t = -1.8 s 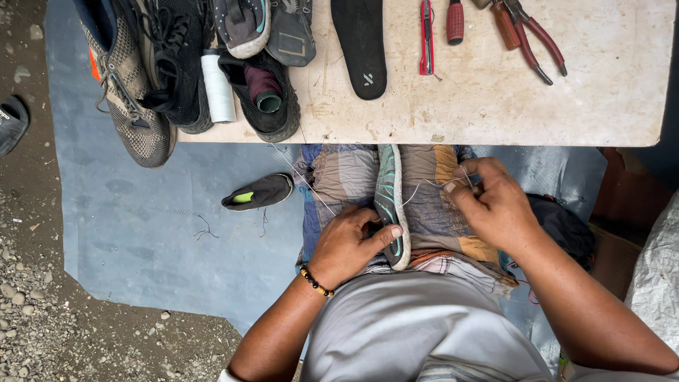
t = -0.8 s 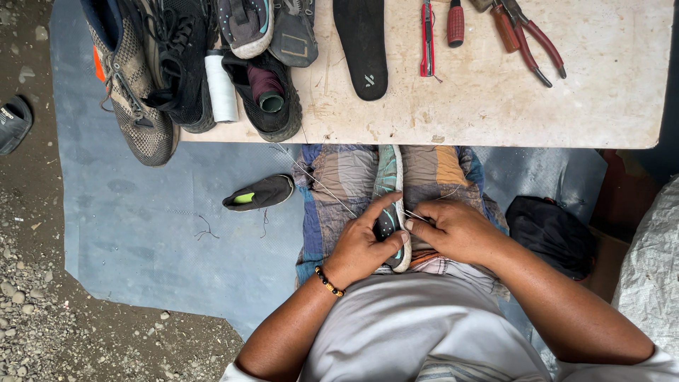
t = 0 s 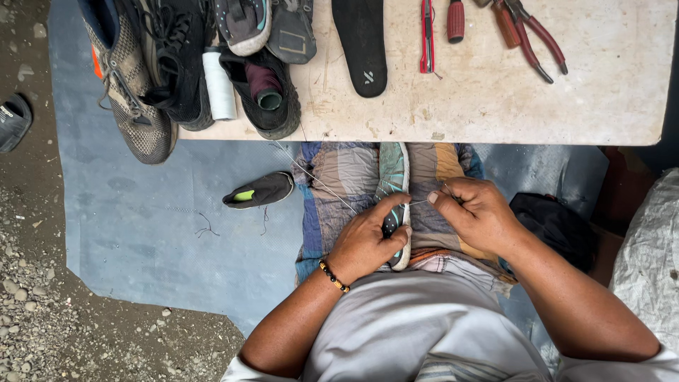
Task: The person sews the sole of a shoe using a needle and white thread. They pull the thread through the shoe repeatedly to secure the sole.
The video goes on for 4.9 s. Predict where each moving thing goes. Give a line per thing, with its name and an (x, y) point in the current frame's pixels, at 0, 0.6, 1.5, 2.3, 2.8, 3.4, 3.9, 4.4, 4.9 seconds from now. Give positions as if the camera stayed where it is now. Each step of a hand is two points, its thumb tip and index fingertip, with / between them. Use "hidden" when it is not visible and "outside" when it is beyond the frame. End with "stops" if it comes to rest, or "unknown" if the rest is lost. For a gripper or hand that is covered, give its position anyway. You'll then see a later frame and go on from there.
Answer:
sewing awl with wooden handle: (452, 192) (558, 194) (461, 191) (415, 216) (415, 215) (414, 215) (412, 207) (444, 207) (445, 219)
white thread: (421, 201) (469, 180) (423, 189) (420, 193) (420, 193) (420, 193) (413, 201) (423, 202) (418, 204)
spool of white thread: (219, 86) (219, 86) (219, 86) (219, 86) (219, 86) (219, 86) (219, 86) (236, 157) hidden
right hand: (435, 190)/(447, 214) (534, 167)/(529, 175) (450, 194)/(449, 163) (414, 221)/(404, 209) (415, 221)/(403, 207) (416, 219)/(406, 207) (419, 213)/(410, 208) (453, 218)/(448, 207) (437, 225)/(435, 218)

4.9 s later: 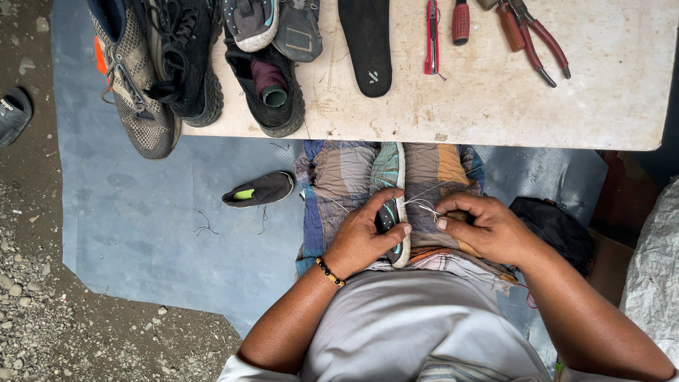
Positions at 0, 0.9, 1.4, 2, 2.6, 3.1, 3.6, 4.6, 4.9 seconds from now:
sewing awl with wooden handle: (446, 215) (455, 192) (517, 157) (437, 195) (411, 207) (441, 219) (432, 211) (412, 214) (406, 215)
white thread: (419, 201) (423, 198) (460, 176) (424, 188) (364, 210) (418, 196) stops
left hand: (405, 232)/(402, 193) (407, 231)/(405, 198) (407, 231)/(405, 195) (381, 222)/(377, 185) (353, 213)/(336, 227) (393, 219)/(382, 219) (393, 230)/(395, 212) (395, 228)/(394, 215) (395, 228)/(393, 221)
right hand: (438, 221)/(435, 214) (446, 203)/(474, 217) (512, 162)/(521, 141) (426, 199)/(425, 197) (396, 216)/(418, 215) (425, 224)/(427, 209) (433, 219)/(423, 212) (418, 217)/(402, 211) (418, 220)/(406, 218)

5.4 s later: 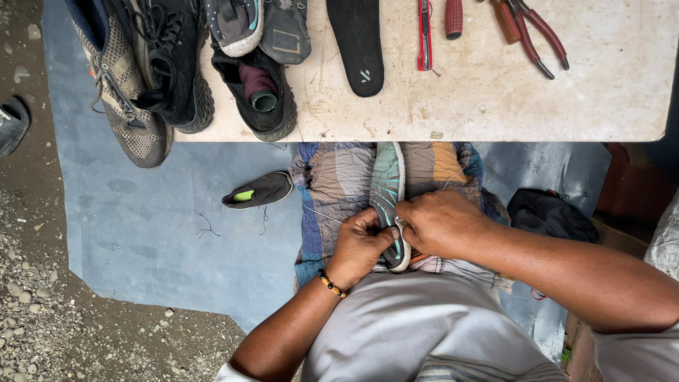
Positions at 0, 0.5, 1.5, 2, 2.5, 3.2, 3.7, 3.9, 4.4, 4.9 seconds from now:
teal and gray shoe with white sole: (387, 203) (395, 205) (394, 205) (393, 206) (392, 206) (393, 209) (393, 207) (392, 207) (392, 211) (400, 249)
sewing awl with wooden handle: (400, 221) (412, 214) (411, 213) (446, 205) (425, 216) (421, 202) (426, 204) (424, 210) (444, 213) (479, 214)
white thread: (327, 215) (364, 223) (382, 221) (421, 200) (346, 200) (411, 203) (414, 206) (413, 211) (420, 210) (439, 207)
left hand: (394, 230)/(392, 221) (352, 226)/(350, 213) (382, 229)/(388, 218) (406, 242)/(383, 190) (323, 203)/(328, 181) (394, 238)/(378, 197) (401, 241)/(385, 197) (400, 240)/(385, 197) (401, 242)/(384, 196) (425, 194)/(430, 187)
right hand: (405, 226)/(408, 219) (417, 217)/(416, 214) (408, 217)/(417, 214) (434, 204)/(431, 213) (402, 236)/(415, 216) (424, 207)/(419, 198) (429, 207)/(423, 200) (427, 213)/(420, 203) (443, 220)/(432, 220) (446, 234)/(443, 225)

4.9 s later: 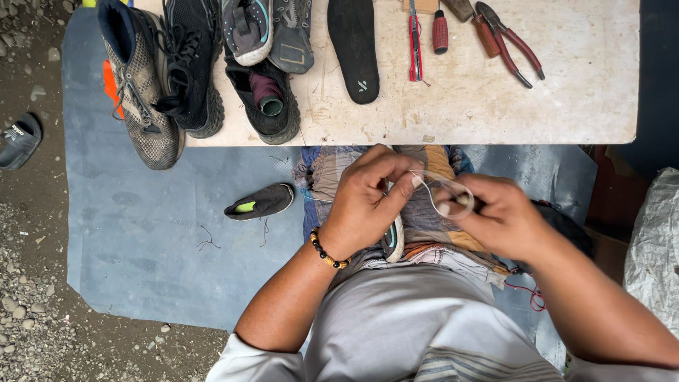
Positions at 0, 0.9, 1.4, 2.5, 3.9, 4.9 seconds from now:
teal and gray shoe with white sole: (392, 225) (392, 225) (392, 225) (393, 200) (385, 200) (383, 200)
sewing awl with wooden handle: (467, 202) (611, 210) hidden (413, 210) (423, 224) (413, 215)
white thread: (431, 194) (502, 156) (482, 168) (409, 204) (415, 191) (415, 191)
left hand: (417, 177)/(421, 173) (408, 196)/(416, 179) (395, 182)/(400, 169) (380, 220)/(378, 212) (389, 224)/(385, 226) (392, 230)/(391, 216)
right hand: (438, 221)/(435, 213) (556, 206)/(560, 179) (666, 144)/(626, 148) (394, 218)/(416, 207) (401, 235)/(403, 215) (415, 219)/(397, 205)

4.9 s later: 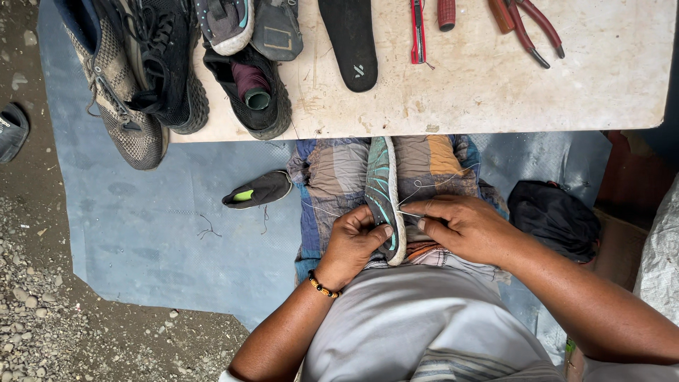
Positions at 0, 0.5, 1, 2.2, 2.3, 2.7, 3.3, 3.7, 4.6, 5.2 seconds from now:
sewing awl with wooden handle: (416, 215) (416, 217) (407, 218) (400, 222) (399, 222) (413, 219) (413, 216) stops
white thread: (418, 186) (418, 186) (418, 186) (418, 186) (418, 186) (418, 186) (418, 186) (418, 186) (356, 216) (363, 211)
left hand: (394, 228)/(392, 213) (393, 230)/(392, 218) (393, 234)/(392, 225) (393, 233)/(392, 226) (393, 234)/(393, 226) (390, 232)/(391, 219) (385, 234)/(388, 218) (389, 222)/(387, 218) (334, 227)/(339, 220) (356, 216)/(353, 215)
right hand: (418, 221)/(398, 205) (421, 219)/(396, 206) (418, 225)/(403, 220) (406, 232)/(412, 227) (408, 231)/(414, 225) (418, 218)/(400, 215) (419, 218)/(398, 217) (409, 224)/(402, 223) (411, 218)/(407, 211) (409, 218)/(408, 214)

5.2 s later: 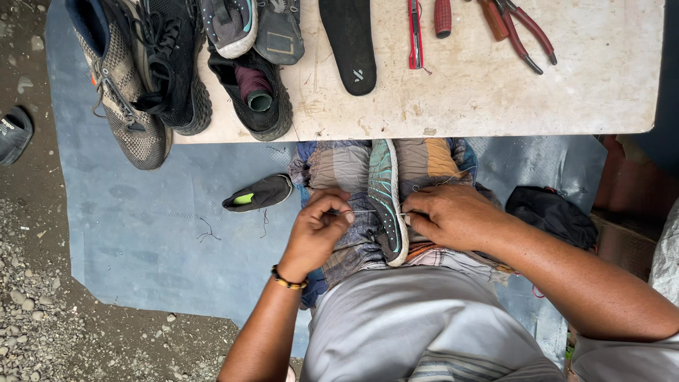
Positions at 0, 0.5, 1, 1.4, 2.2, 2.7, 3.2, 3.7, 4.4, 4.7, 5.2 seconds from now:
teal and gray shoe with white sole: (386, 202) (388, 203) (385, 205) (383, 203) (382, 202) (384, 207) (400, 291) (400, 291) (400, 291) (400, 291) (385, 213)
sewing awl with wooden handle: (406, 214) (405, 216) (410, 208) (418, 219) (418, 206) (415, 215) (480, 228) (459, 206) (436, 213) (533, 223) (422, 215)
white thread: (362, 211) (380, 224) (396, 202) (409, 202) (407, 208) (407, 216) (441, 245) (424, 182) (459, 196) (445, 210) (423, 201)
left hand: (355, 216)/(352, 215) (378, 227)/(382, 217) (402, 243)/(376, 194) (378, 219)/(380, 197) (355, 213)/(353, 187) (372, 218)/(374, 190) (425, 212)/(430, 203) (412, 204)/(411, 181) (453, 204)/(459, 188) (387, 190)/(390, 173) (364, 224)/(363, 207)
right hand: (407, 218)/(406, 214) (404, 216)/(406, 215) (406, 222)/(412, 206) (395, 241)/(405, 219) (420, 211)/(413, 204) (423, 216)/(415, 210) (453, 246)/(442, 229) (428, 208)/(423, 200) (418, 222)/(417, 217) (520, 194)/(500, 188) (411, 224)/(405, 194)

